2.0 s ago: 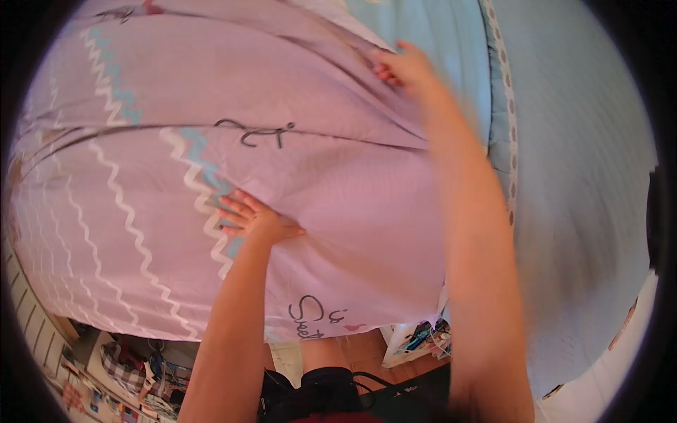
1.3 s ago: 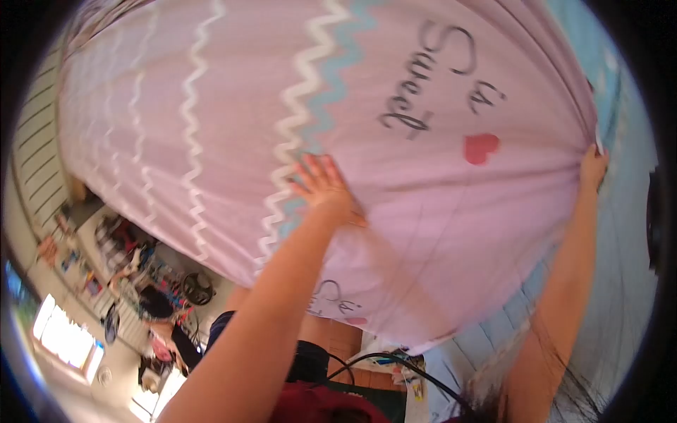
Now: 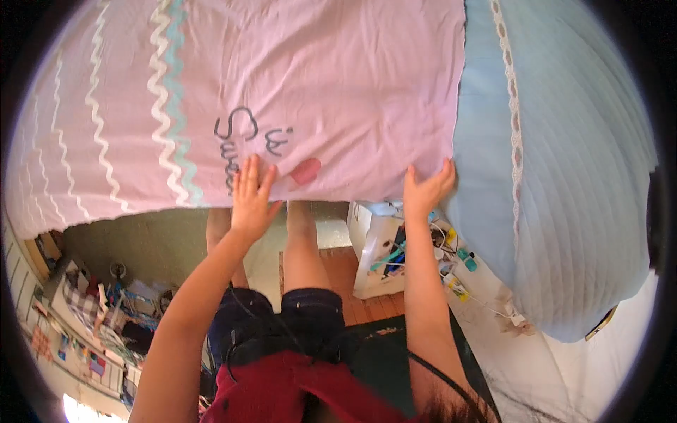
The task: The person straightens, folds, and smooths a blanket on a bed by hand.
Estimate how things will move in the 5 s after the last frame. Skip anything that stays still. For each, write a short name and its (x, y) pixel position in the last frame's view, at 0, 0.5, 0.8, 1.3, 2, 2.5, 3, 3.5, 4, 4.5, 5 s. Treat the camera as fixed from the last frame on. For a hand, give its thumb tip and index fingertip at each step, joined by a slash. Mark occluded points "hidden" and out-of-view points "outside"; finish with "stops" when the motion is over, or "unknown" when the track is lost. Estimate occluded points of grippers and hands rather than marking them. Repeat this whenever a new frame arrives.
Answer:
pink blanket with wavy stripes and hearts: (243, 100) (196, 100) (173, 88) (41, 130) (41, 130) (41, 130) (58, 166) (43, 169) (31, 159) (28, 175) hidden
left hand: (272, 191)/(266, 159) (231, 192)/(237, 192) (243, 209)/(246, 214) (203, 276)/(202, 268) (137, 344)/(140, 339) (72, 300)/(76, 296) (49, 228)/(52, 226) (47, 240)/(52, 239) (36, 247)/(41, 246) (33, 231)/(35, 230) (27, 240)/(29, 241)
right hand: (412, 161)/(444, 151) (435, 201)/(438, 197) (434, 204)/(438, 200) (307, 215)/(315, 189) (107, 316)/(102, 299) (82, 251)/(85, 245) (81, 216)/(84, 216) (75, 227)/(79, 222) (42, 229)/(34, 205) (38, 224)/(32, 206) (22, 238)/(16, 226)

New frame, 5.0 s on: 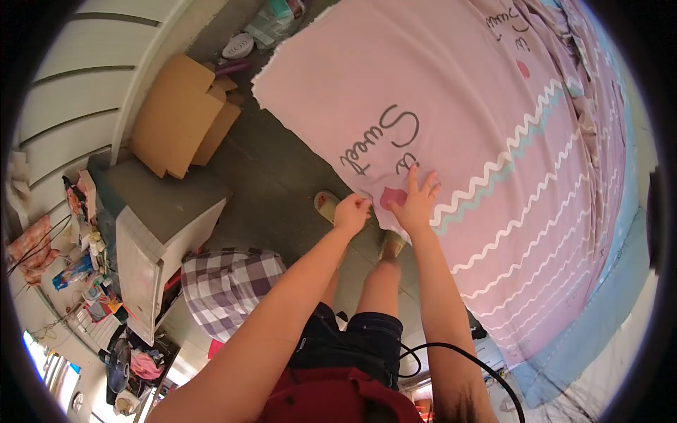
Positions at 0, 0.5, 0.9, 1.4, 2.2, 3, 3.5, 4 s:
pink blanket with wavy stripes and hearts: (487, 153) (506, 165) (509, 157) (516, 161) (528, 198) (482, 77) (523, 56) (558, 62)
left hand: (368, 197)/(362, 203) (307, 55)/(293, 41) (307, 27)/(297, 28) (310, 27)/(306, 32) (289, 37)/(294, 35) (321, 15)/(319, 18) outside outside
right hand: (393, 201)/(416, 164) (396, 189)/(417, 162) (394, 186)/(417, 164) (288, 126)/(325, 121) (267, 182)/(285, 187) (321, 34)/(365, 46) (315, 28)/(370, 32) outside/(375, 4)

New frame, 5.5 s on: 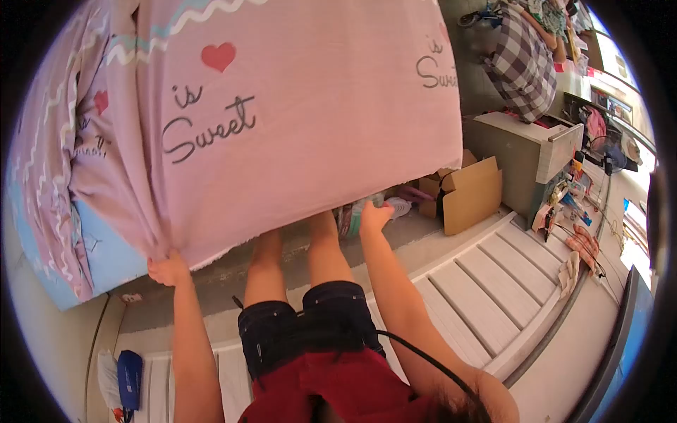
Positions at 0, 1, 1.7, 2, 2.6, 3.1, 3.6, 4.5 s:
pink blanket with wavy stripes and hearts: (233, 95) (315, 16) (118, 64) (85, 121) (82, 133) (62, 137) (64, 133) (69, 199)
left hand: (182, 241)/(163, 244) (326, 163)/(284, 109) (184, 177)/(183, 168) (118, 250)/(115, 248) (86, 265)/(98, 257) (44, 262)/(45, 262) (40, 210)/(42, 205) (76, 308)/(79, 310)
right hand: (366, 193)/(380, 193) (372, 120)/(371, 97) (203, 198)/(186, 155) (135, 235)/(129, 188) (145, 223)/(129, 186) (142, 219)/(130, 186) (65, 224)/(55, 214) (83, 301)/(83, 299)

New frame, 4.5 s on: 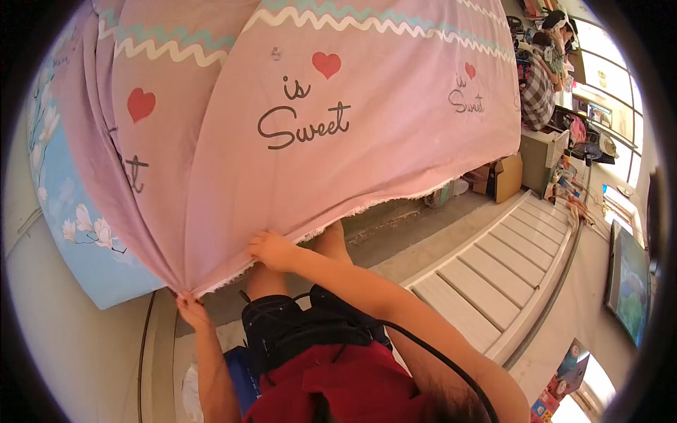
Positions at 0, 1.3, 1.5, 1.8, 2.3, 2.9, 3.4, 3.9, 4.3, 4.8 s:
pink blanket with wavy stripes and hearts: (275, 95) (382, 84) (409, 92) (410, 98) (366, 75) (238, 82) (218, 103) (224, 77) (182, 85) (97, 133)
left hand: (183, 287)/(188, 290) (389, 161)/(396, 114) (357, 173)/(355, 117) (358, 170)/(338, 116) (354, 169)/(328, 118) (205, 272)/(189, 244) (205, 259)/(189, 235) (104, 182)/(90, 192) (77, 227)/(80, 233) (122, 276)/(118, 270)
right hand: (254, 256)/(253, 252) (419, 182)/(435, 180) (424, 138)/(438, 125) (450, 153)/(462, 145) (393, 155)/(407, 135) (275, 119)/(286, 92) (256, 66)/(262, 64) (375, 253)/(381, 245) (282, 159)/(286, 149) (78, 228)/(72, 215)

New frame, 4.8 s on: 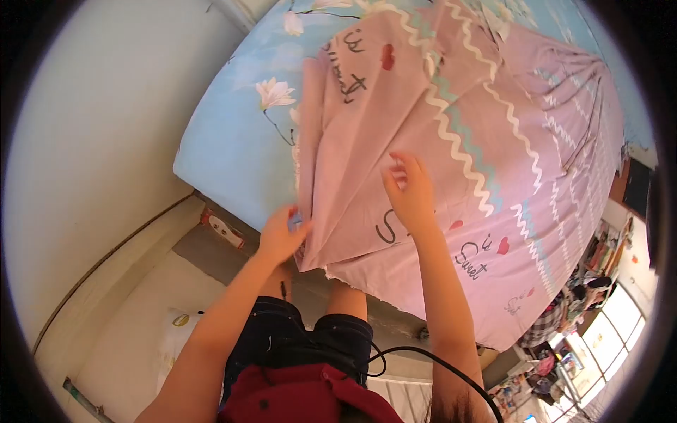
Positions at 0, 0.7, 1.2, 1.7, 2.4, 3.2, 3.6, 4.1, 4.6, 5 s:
pink blanket with wavy stripes and hearts: (465, 159) (318, 125) (232, 144) (237, 151) (339, 153) (340, 148) (371, 172) (436, 185) (500, 234) (488, 198)
left hand: (307, 222)/(294, 203) (194, 185)/(192, 187) (152, 171)/(155, 174) (148, 154)/(155, 156) (167, 166)/(174, 168) (180, 128)/(174, 120) (182, 106)/(180, 106) (306, 219)/(306, 184) (361, 284)/(374, 251) (362, 283)/(371, 253)
right hand: (384, 170)/(391, 153) (293, 49)/(290, 30) (245, 10)/(244, 2) (205, 52)/(195, 36) (306, 250)/(312, 244) (295, 252)/(296, 247) (329, 259)/(330, 255) (399, 288)/(402, 297) (413, 311)/(410, 314) (414, 323)/(411, 327)

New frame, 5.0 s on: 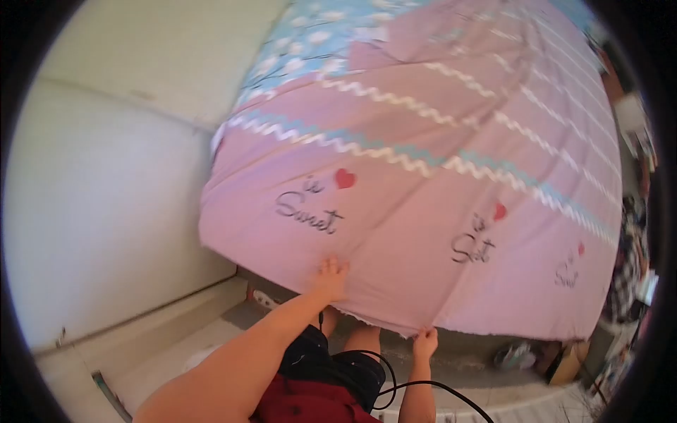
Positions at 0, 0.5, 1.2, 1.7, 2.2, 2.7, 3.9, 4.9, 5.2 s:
pink blanket with wavy stripes and hearts: (434, 169) (395, 165) (382, 163) (352, 142) (314, 132) (285, 144) (311, 165) (459, 180) (492, 171)
left hand: (344, 289)/(344, 260) (306, 292)/(306, 269) (258, 163)/(231, 147) (251, 158)/(228, 147) (228, 150)/(217, 147) (200, 222)/(200, 234) (207, 173)/(208, 178) (337, 293)/(338, 266) (351, 285)/(349, 280)
right hand: (423, 324)/(423, 330) (436, 316)/(444, 314) (310, 72)/(314, 67) (248, 17)/(254, 13) (235, 96)/(236, 85) (231, 115)/(228, 105) (277, 142)/(279, 121) (399, 302)/(404, 288) (448, 354)/(456, 350)

